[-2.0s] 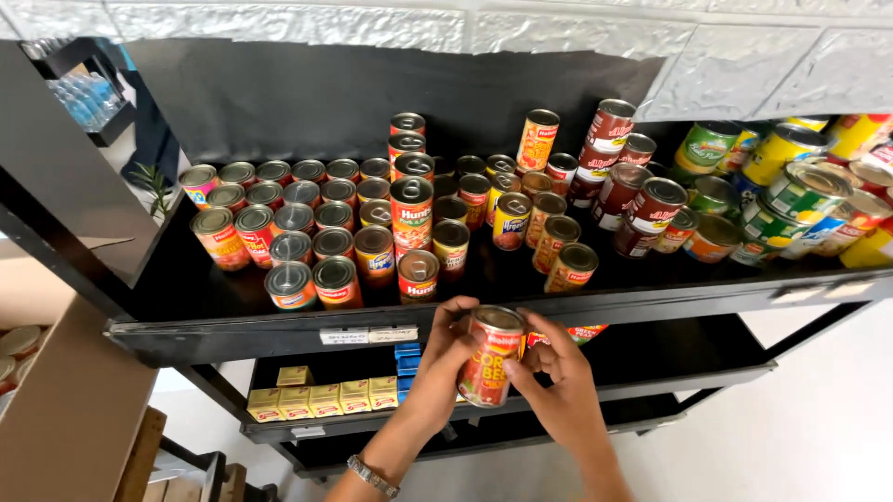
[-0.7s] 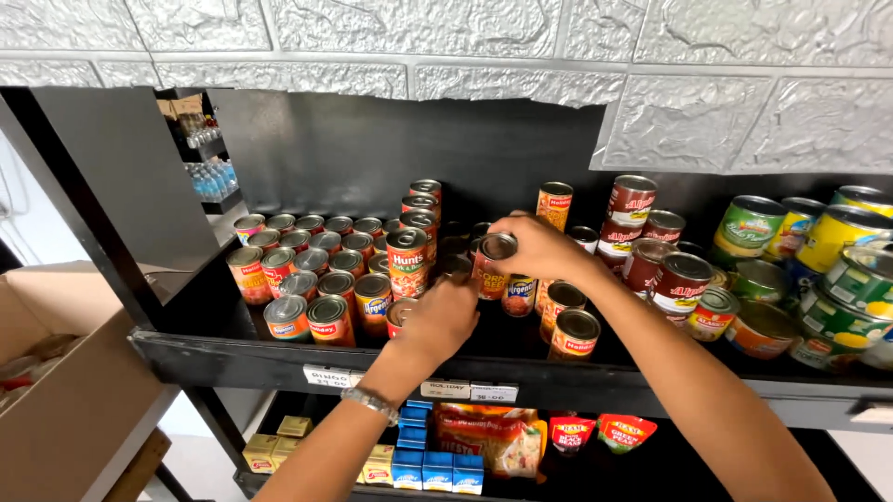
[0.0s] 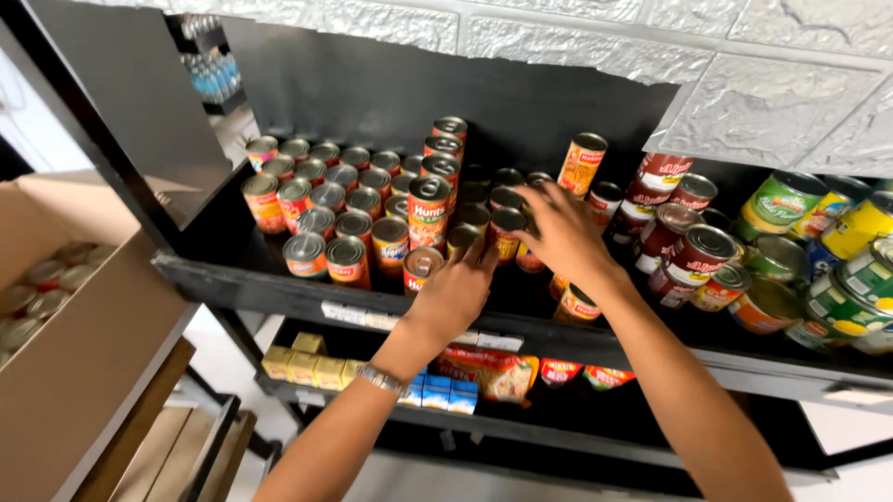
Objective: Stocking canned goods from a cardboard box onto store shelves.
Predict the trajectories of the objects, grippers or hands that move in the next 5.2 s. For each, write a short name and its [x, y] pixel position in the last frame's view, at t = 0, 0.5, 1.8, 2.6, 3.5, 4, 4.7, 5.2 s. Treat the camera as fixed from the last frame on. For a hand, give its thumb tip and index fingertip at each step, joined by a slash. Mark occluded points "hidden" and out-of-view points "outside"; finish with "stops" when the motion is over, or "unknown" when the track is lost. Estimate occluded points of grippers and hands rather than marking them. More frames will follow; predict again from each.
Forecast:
left hand: [477, 284]/[488, 246] outside outside outside outside outside outside [574, 491]/[553, 473]
right hand: [516, 238]/[518, 194] outside/[346, 496] outside outside outside/[284, 458] outside outside outside/[701, 493]

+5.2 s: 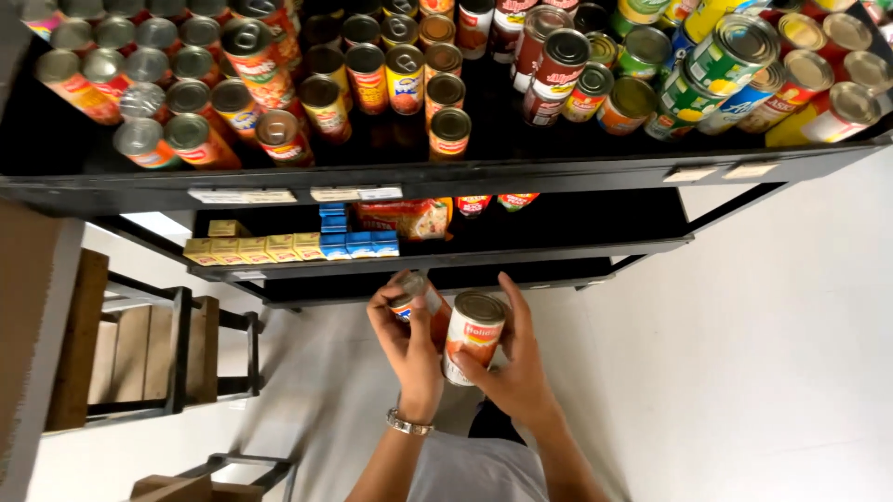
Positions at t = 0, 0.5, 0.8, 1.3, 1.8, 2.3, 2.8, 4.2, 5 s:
white Holiday luncheon meat can: [472, 339] [568, 253] [551, 225] [542, 137] [481, 93] [477, 68] [474, 46] stops
orange Argentina meat loaf can: [420, 307] [512, 277] [495, 260] [469, 149] [443, 91] [436, 90] [437, 97] [527, 141] [464, 226]
left hand: [417, 299]/[403, 290] [502, 265]/[483, 247] [494, 249]/[471, 229] [474, 139]/[458, 103] [434, 59]/[427, 32] [433, 60]/[420, 32] [438, 70]/[425, 41] [519, 171]/[496, 131] [476, 271]/[441, 226]
right hand: [460, 355]/[505, 280] [581, 253]/[584, 209] [571, 216]/[561, 180] [541, 159]/[549, 104] [480, 106]/[490, 59] [477, 47]/[475, 24] [491, 34]/outside [544, 131]/[523, 84] [492, 195]/[458, 175]

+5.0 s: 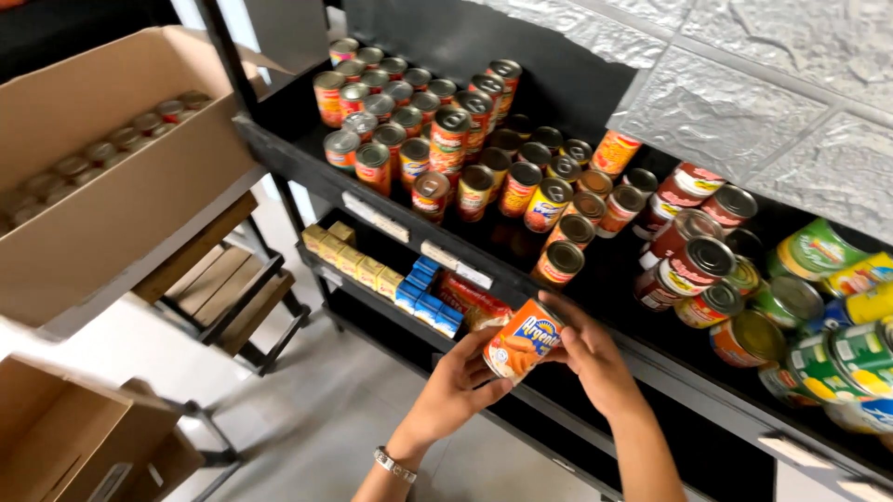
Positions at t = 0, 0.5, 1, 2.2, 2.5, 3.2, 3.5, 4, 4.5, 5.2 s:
orange Argentina meat loaf can: [523, 340] [515, 368] [450, 356] [321, 203] [308, 169] [396, 25] [410, 36] [414, 44] [408, 60] [408, 60]
left hand: [509, 385]/[503, 328] [495, 418]/[486, 364] [406, 369]/[404, 341] [300, 234]/[305, 183] [299, 195]/[298, 146] [369, 44]/[374, 20] [387, 46]/[387, 28] [392, 60]/[390, 49] [252, 104]/[255, 78] outside
right hand: [563, 329]/[544, 297] [563, 362]/[533, 334] [484, 366]/[476, 343] [287, 204]/[302, 152] [262, 174]/[271, 119] [378, 30]/outside [393, 38]/[421, 13] [393, 42]/[423, 28] [263, 103]/[283, 72] outside

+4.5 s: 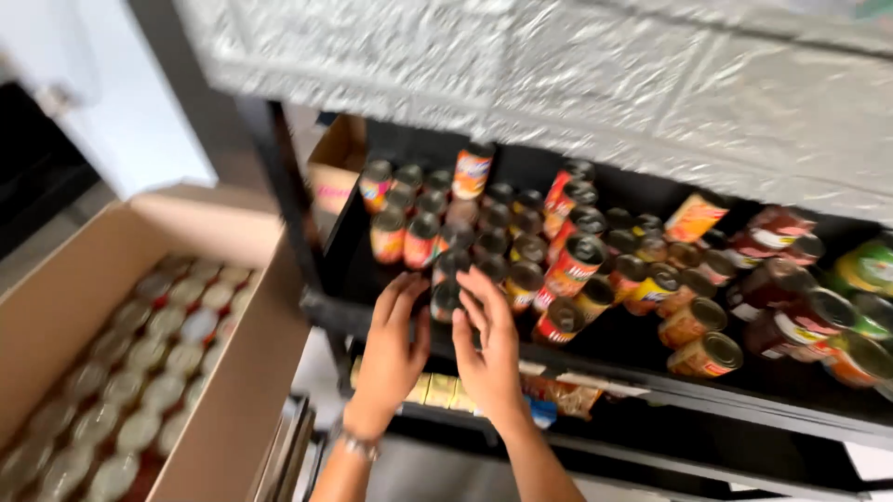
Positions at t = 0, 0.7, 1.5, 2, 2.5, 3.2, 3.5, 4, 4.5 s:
left hand: [422, 308]/[422, 278] outside outside outside outside outside/[124, 491] outside/[347, 501] outside outside
right hand: [454, 310]/[470, 268] outside outside outside outside [225, 441]/[200, 409] outside/[408, 458] outside outside

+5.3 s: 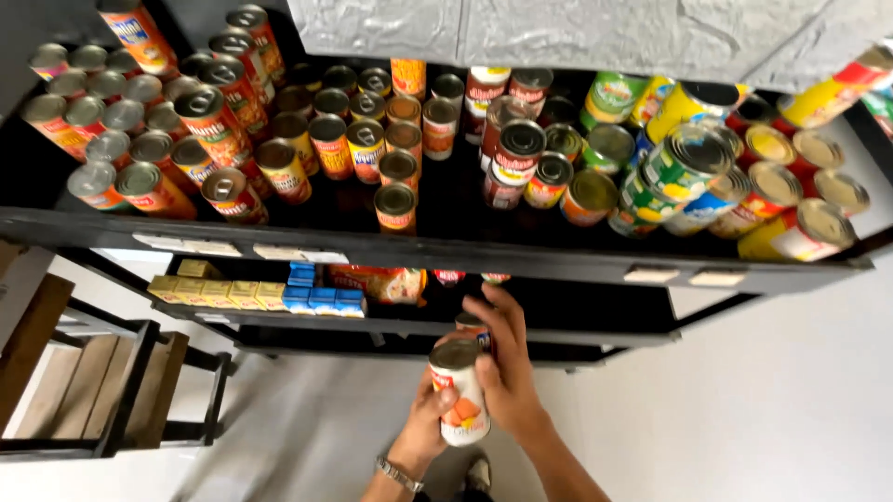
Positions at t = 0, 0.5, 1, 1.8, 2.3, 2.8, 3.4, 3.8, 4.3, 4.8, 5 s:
white Holiday luncheon meat can: [459, 392] [458, 318] [496, 265] [447, 154] stops
orange Argentina meat loaf can: [473, 332] [436, 288] [418, 271] [367, 219] [414, 290] [336, 297] [130, 226] [84, 148] [105, 46] [139, 55] [147, 57]
left hand: [449, 394]/[463, 341] [434, 324]/[433, 294] unknown
right hand: [485, 352]/[486, 298] [467, 331]/[463, 312] [498, 278]/[512, 239] [438, 189]/[453, 139] [409, 299]/[413, 246] [316, 318]/[312, 257] [46, 253]/[39, 175] outside/[2, 100] [36, 59]/[59, 18] [76, 57]/[119, 51] [87, 61]/[123, 55]

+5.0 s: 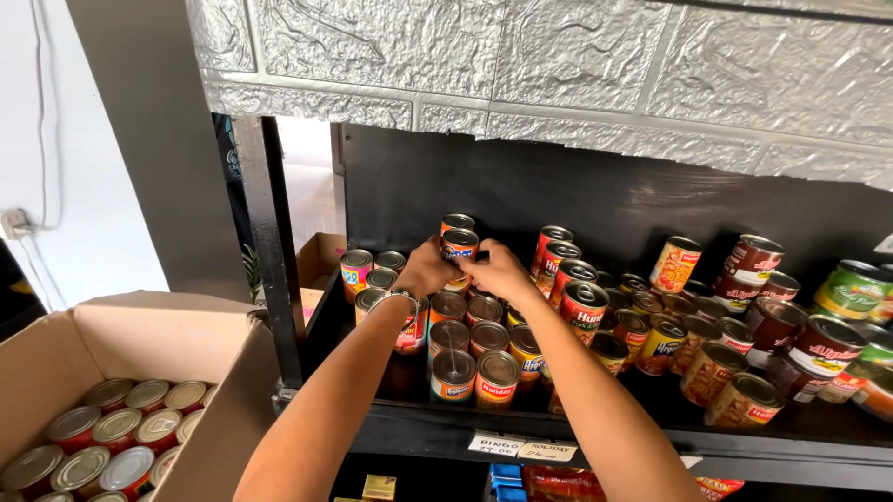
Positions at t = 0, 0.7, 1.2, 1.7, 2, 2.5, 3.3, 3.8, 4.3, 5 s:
orange Argentina meat loaf can: [459, 259] [451, 276] stops
yellow-orange Holiday can: hidden hidden hidden hidden hidden hidden [116, 391] [43, 338] [20, 304] [224, 364]
yellow-orange Holiday can: hidden hidden hidden hidden hidden hidden hidden hidden outside [121, 388]
left hand: [462, 273]/[450, 244] [425, 390]/[425, 330] outside outside [70, 391]/[71, 377] [88, 394]/[83, 370] [104, 394]/[119, 383] [72, 378]/[77, 356] outside [163, 398]/[180, 353]
right hand: [458, 259]/[468, 256] [522, 473]/[505, 459] outside [93, 380]/[113, 353] [117, 395]/[120, 376] [120, 401]/[125, 385] [119, 399]/[123, 382] [48, 316]/[86, 306] [40, 253]/[43, 262] [194, 353]/[266, 285]

